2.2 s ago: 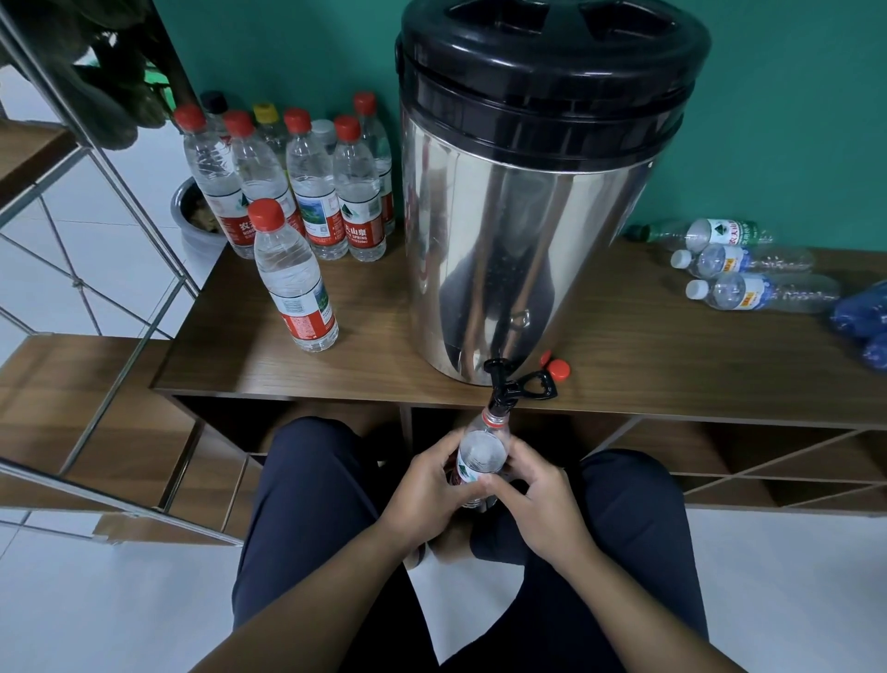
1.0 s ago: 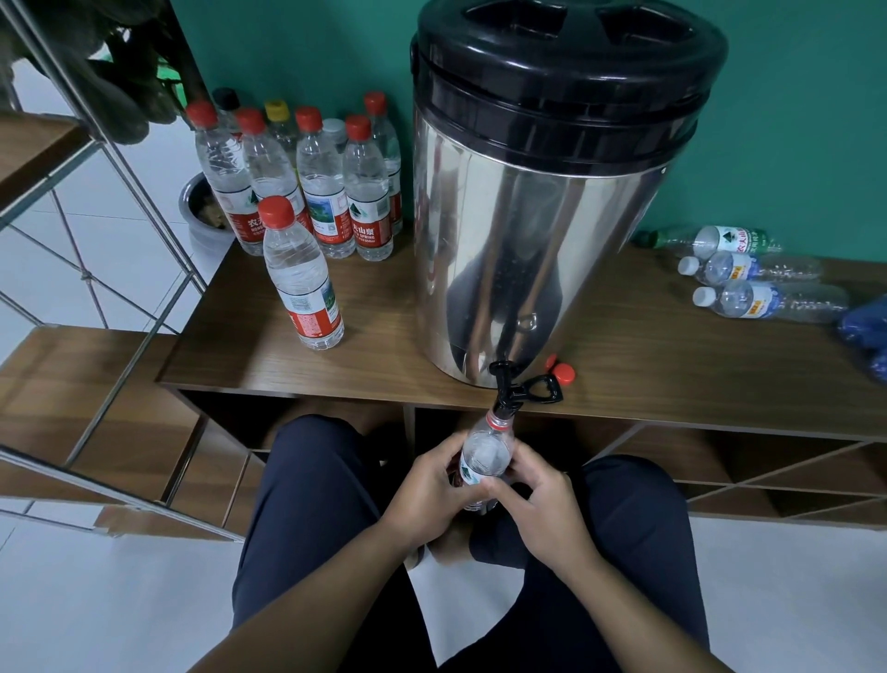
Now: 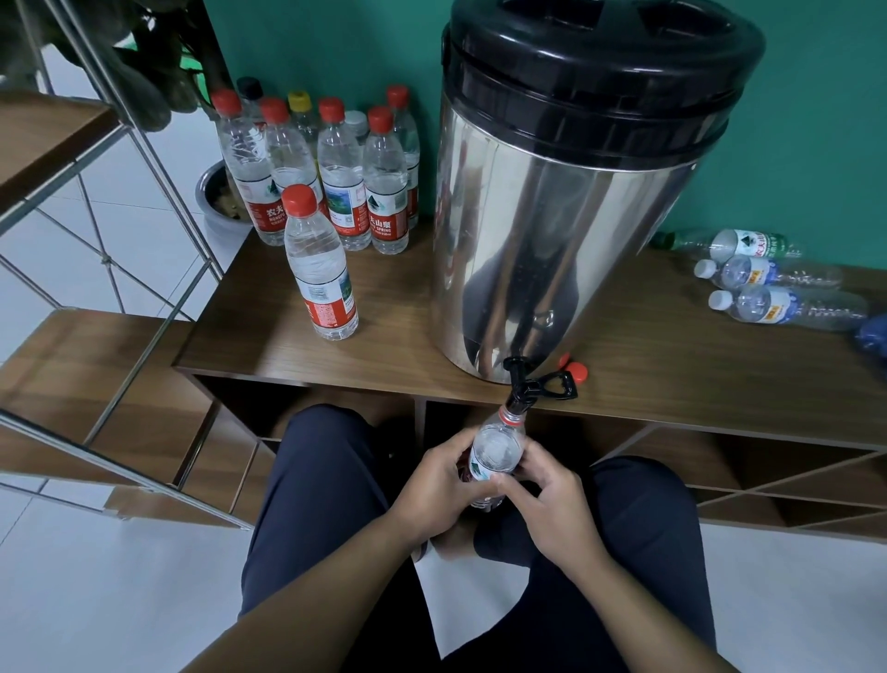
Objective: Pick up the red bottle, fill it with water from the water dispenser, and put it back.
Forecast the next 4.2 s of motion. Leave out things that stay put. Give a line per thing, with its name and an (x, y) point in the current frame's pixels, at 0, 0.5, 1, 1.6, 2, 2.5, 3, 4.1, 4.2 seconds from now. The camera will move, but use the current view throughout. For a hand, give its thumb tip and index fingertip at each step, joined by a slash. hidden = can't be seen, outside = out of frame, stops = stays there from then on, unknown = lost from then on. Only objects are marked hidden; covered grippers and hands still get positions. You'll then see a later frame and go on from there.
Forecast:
right hand: (496, 478)/(497, 437) (495, 478)/(497, 435) (497, 478)/(497, 435) (495, 477)/(496, 434) (496, 476)/(497, 435) (496, 478)/(498, 435) (501, 475)/(505, 428) (558, 367)/(537, 381) (558, 368)/(538, 381)

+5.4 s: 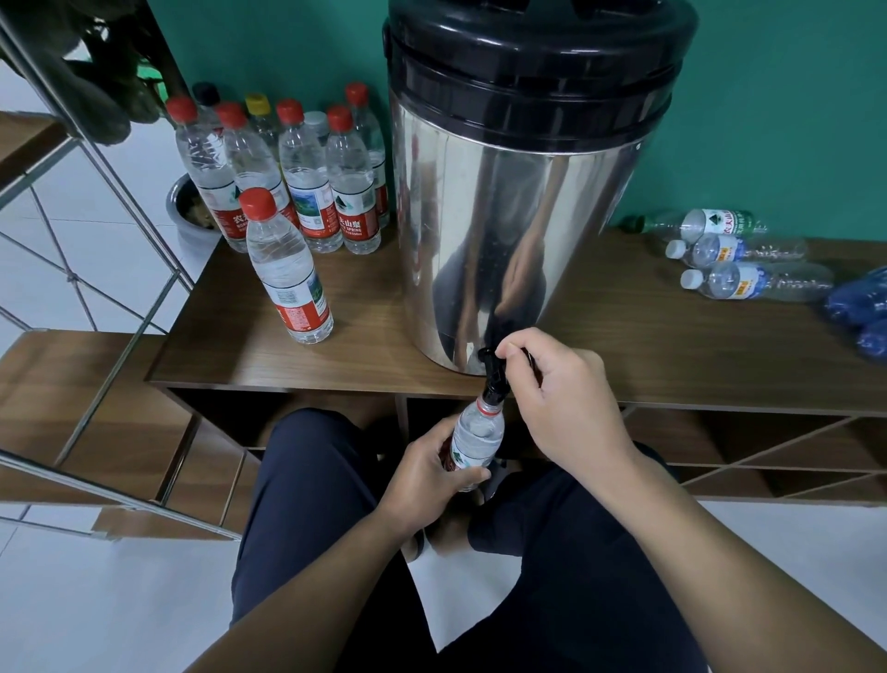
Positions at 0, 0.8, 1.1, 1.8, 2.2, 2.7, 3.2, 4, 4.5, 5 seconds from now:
clear bottle with red label: (475, 438) (476, 439) (475, 440) (476, 465) (431, 409) (340, 326) (333, 308) (315, 273) (253, 225) (251, 213)
red bottle cap: (553, 359) (553, 359) (552, 362) (497, 434) (428, 352) (314, 255) (321, 243) (303, 206) (235, 159) (232, 147)
clear bottle with red label and cap: (288, 271) (288, 271) (288, 271) (288, 271) (288, 271) (288, 271) (288, 271) (265, 262) (202, 220) (197, 205)
left hand: (488, 470)/(478, 411) (484, 473)/(476, 415) (484, 475)/(476, 417) (482, 504)/(477, 440) (441, 455)/(434, 385) (372, 361)/(342, 303) (361, 336)/(336, 285) (279, 291)/(254, 254) (219, 240)/(194, 215) (220, 232)/(190, 200)
right hand: (520, 350)/(506, 354) (547, 378)/(559, 343) (548, 372)/(556, 358) (504, 438)/(482, 416) (422, 371)/(438, 338) (279, 275)/(358, 275) (313, 324)/(345, 278) (316, 304)/(329, 258) (257, 256)/(271, 220) (252, 243)/(275, 222)

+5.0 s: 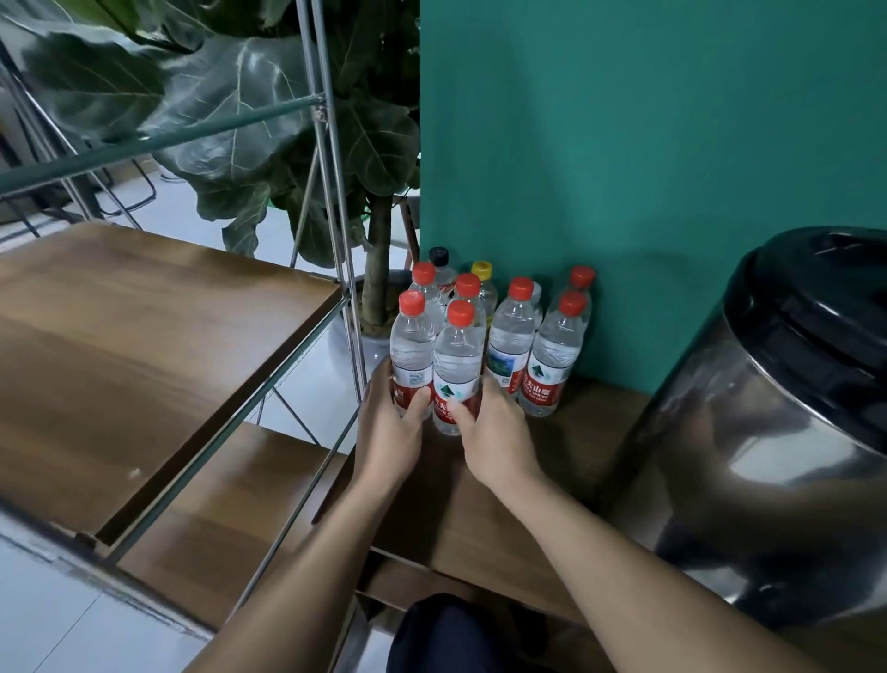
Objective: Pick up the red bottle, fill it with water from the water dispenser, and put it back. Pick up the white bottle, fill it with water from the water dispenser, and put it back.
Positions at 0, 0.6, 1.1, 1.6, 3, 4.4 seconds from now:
white bottle cap: outside outside outside outside outside (811, 632)
left hand: (425, 387)/(407, 351) (619, 492)/(652, 523) outside outside outside outside
right hand: (450, 400)/(472, 379) (694, 520)/(674, 543) outside outside outside (837, 655)/(857, 650)

